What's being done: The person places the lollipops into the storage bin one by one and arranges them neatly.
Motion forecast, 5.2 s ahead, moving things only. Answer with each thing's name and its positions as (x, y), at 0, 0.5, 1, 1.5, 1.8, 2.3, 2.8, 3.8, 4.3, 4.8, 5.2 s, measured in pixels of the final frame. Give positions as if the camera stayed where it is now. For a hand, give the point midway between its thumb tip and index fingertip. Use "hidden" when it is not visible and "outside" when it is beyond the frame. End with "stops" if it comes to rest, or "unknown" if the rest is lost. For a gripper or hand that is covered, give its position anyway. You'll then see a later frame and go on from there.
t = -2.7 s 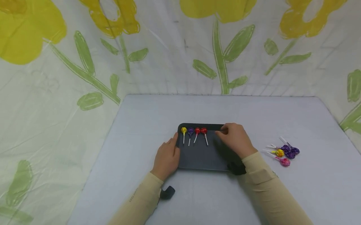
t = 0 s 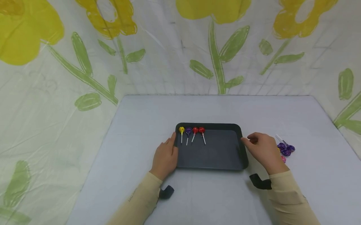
pink lollipop: (284, 159) hidden hidden hidden hidden hidden (289, 161) (286, 158) (277, 153) (262, 147) (249, 141)
right hand: (243, 139) (251, 142) (261, 146) (267, 151) (271, 153) (277, 157) (286, 163) (281, 158) (274, 155) (258, 150) (246, 144)

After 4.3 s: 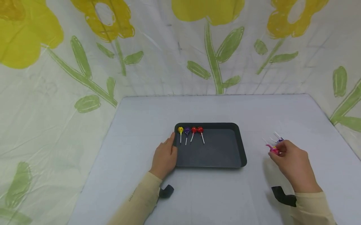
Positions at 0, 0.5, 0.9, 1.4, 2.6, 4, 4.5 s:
pink lollipop: (274, 150) (259, 144) (246, 139) (243, 137) (235, 134) (218, 126) (210, 128)
right hand: (271, 153) (255, 148) (243, 142) (240, 137) (234, 133) (215, 125) (208, 127)

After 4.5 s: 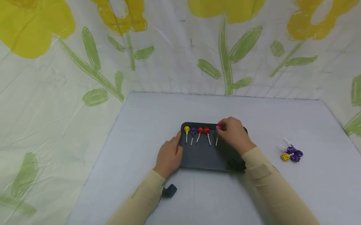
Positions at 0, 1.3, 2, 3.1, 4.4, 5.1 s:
right hand: (216, 129) (212, 132) (223, 131) (238, 134) (261, 140) (273, 151)

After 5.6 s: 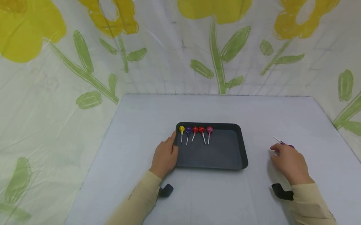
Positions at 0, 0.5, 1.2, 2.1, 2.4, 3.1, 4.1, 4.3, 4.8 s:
yellow-orange lollipop: hidden hidden (283, 158) (261, 140) (250, 132) (232, 129) (221, 130) (218, 131) (217, 132)
right hand: (272, 154) (277, 155) (277, 157) (254, 138) (243, 131) (225, 128) (217, 129) (215, 131) (215, 132)

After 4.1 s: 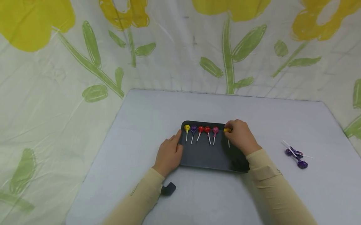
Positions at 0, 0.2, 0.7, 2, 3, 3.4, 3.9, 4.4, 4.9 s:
right hand: (223, 130) (221, 132) (221, 133) (242, 137) (249, 147) (251, 148) (261, 150) (270, 152) (278, 152)

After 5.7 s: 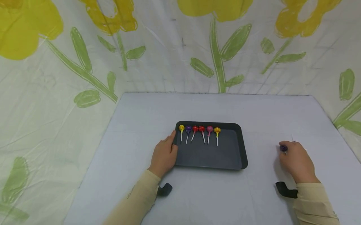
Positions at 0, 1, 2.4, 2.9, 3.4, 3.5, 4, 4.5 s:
purple lollipop: (283, 148) (271, 145) (253, 131) (247, 127) (239, 126) (238, 125) (232, 125) (229, 127)
right hand: (281, 150) (266, 146) (247, 131) (241, 126) (236, 126) (235, 125) (230, 123) (228, 124)

